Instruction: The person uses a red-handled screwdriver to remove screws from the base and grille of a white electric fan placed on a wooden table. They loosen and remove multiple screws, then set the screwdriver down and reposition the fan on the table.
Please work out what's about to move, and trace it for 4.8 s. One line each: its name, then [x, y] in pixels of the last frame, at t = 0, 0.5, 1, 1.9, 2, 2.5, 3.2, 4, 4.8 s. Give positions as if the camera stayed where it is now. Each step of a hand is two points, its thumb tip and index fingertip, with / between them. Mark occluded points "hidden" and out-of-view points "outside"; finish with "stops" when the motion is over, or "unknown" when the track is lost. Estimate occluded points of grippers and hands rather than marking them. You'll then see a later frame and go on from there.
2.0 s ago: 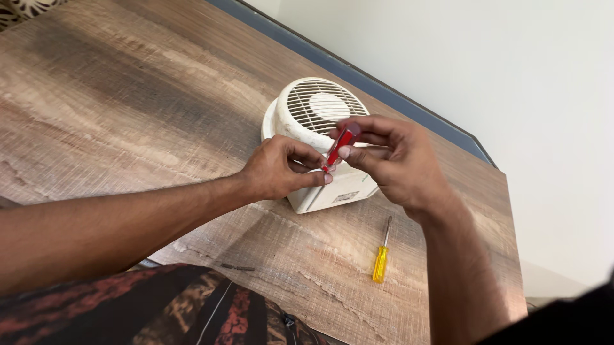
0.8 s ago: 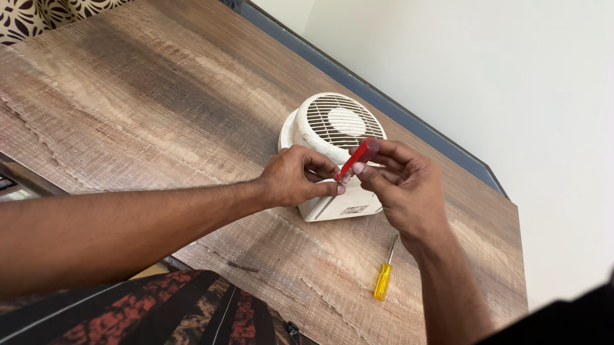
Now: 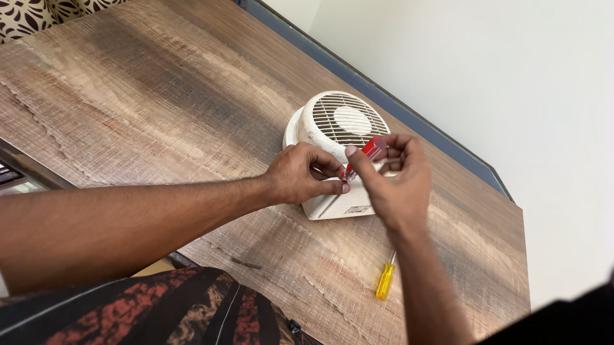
red-handled screwdriver: [357, 164] [355, 167] [361, 155] [365, 152] [363, 151] [355, 162] [358, 164] [367, 169] [435, 193]
white electric fan: [342, 153] [342, 153] [342, 153] [342, 153] [342, 153] [342, 153] [342, 153] [342, 153] [355, 161]
left hand: [346, 192]/[337, 178] [348, 193]/[339, 177] [344, 191]/[337, 176] [343, 191]/[337, 177] [343, 189]/[338, 175] [346, 189]/[339, 177] [344, 188]/[339, 176] [350, 194]/[349, 173] [363, 222]/[391, 200]
right hand: [349, 152]/[376, 143] [362, 163]/[370, 144] [348, 137]/[362, 156] [347, 130]/[368, 154] [348, 123]/[366, 149] [362, 166]/[368, 121] [338, 154]/[363, 165] [352, 182]/[359, 176] [417, 197]/[423, 189]

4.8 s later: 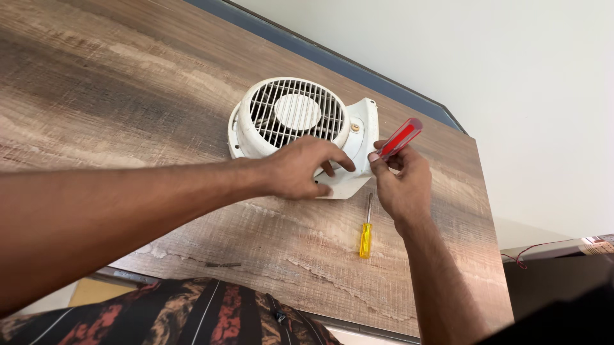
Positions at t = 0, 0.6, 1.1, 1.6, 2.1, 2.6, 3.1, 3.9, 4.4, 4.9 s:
red-handled screwdriver: [389, 149] [365, 137] [344, 148] [337, 149] [336, 150] [345, 145] [342, 148] [347, 148] [349, 150] [343, 167]
left hand: [326, 195]/[349, 167] [285, 167]/[325, 145] [298, 176]/[321, 158] [322, 174]/[317, 169] [332, 179]/[321, 168] [329, 179]/[319, 170] [331, 178]/[324, 168] [330, 176]/[323, 169] [333, 177]/[325, 171] [327, 183]/[323, 174]
right hand: [373, 158]/[377, 148] [352, 147]/[371, 118] [332, 160]/[343, 141] [328, 165]/[333, 149] [336, 143]/[353, 135] [332, 133]/[362, 139] [355, 144]/[357, 115] [339, 122]/[364, 142] [361, 144]/[355, 115] [350, 149]/[368, 166]

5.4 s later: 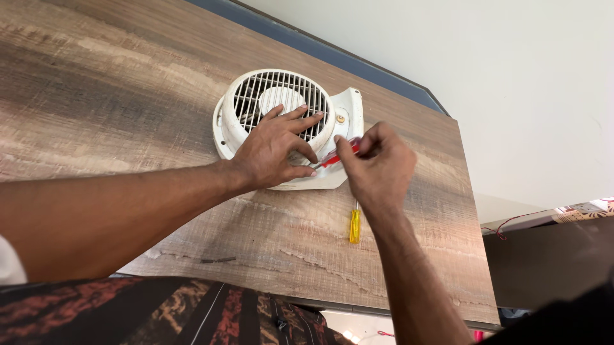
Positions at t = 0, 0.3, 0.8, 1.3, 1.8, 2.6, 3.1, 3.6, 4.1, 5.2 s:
red-handled screwdriver: [332, 158] [331, 154] [331, 147] [323, 147] [329, 145] [333, 153] [333, 149] [336, 149] [331, 151] [331, 145]
white electric fan: [287, 129] [285, 130] [285, 130] [287, 134] [295, 139] stops
right hand: [343, 140]/[358, 147] [341, 141]/[360, 131] [338, 139]/[348, 121] [335, 141]/[335, 120] [316, 125]/[347, 152] [327, 137]/[347, 149] [327, 152]/[342, 128] [324, 136]/[340, 152] [335, 147]/[347, 122] [328, 146]/[340, 116]

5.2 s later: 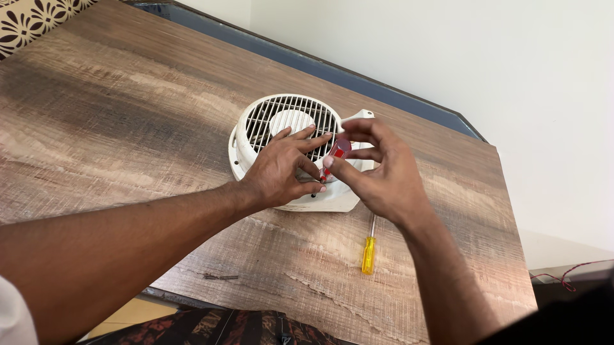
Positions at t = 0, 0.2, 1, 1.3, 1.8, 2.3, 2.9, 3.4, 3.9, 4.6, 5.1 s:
red-handled screwdriver: [333, 161] [331, 164] [329, 161] [331, 162] [338, 158] [333, 163] [339, 162] [335, 164] [341, 167] [337, 167] [344, 168]
right hand: [329, 162]/[343, 131] [335, 167]/[328, 139] [321, 161]/[337, 129] [333, 161]/[339, 141] [326, 149]/[346, 164] [335, 166]/[336, 139] [328, 147]/[341, 162] [335, 171]/[345, 128] [334, 149]/[350, 170] [350, 171]/[346, 130] [339, 140]/[350, 165]

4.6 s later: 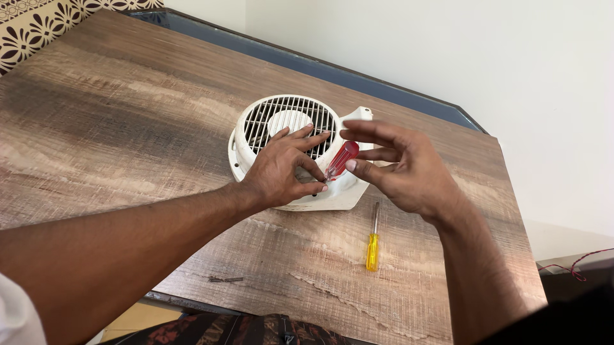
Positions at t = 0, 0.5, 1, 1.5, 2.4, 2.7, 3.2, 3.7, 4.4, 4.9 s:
red-handled screwdriver: [337, 166] [344, 167] [338, 165] [341, 165] [344, 169] [356, 158] [339, 169] [354, 160] [363, 158] [348, 162]
white electric fan: [299, 152] [300, 151] [301, 151] [300, 151] [303, 150] [303, 152] [313, 155] [320, 151] [304, 143] [301, 144]
left hand: [323, 195]/[317, 187] [325, 195]/[316, 184] [323, 193]/[315, 187] [324, 195]/[316, 186] [325, 193]/[316, 186] [321, 194]/[317, 186] [284, 144]/[296, 118] [289, 168]/[291, 136] [303, 200]/[310, 160] [309, 197]/[309, 158]
right hand: [350, 169]/[344, 129] [338, 139]/[349, 164] [335, 171]/[357, 140] [337, 166]/[352, 154] [342, 165]/[355, 169] [359, 149]/[371, 146] [353, 149]/[359, 150] [367, 140]/[370, 141] [372, 143]/[376, 123] [345, 154]/[352, 138]

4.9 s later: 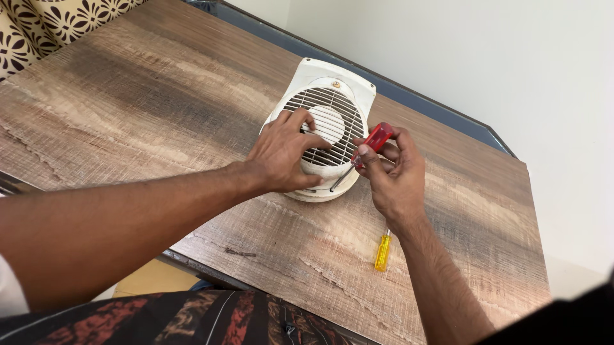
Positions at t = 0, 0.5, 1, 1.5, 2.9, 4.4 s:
left hand: [319, 186]/[325, 148] [338, 193]/[331, 174] [335, 195]/[334, 180] stops
right hand: [362, 146]/[371, 132] [349, 155]/[368, 146] [354, 153]/[369, 142] [348, 144]/[372, 156] [354, 126]/[379, 155] [361, 156]/[362, 141]

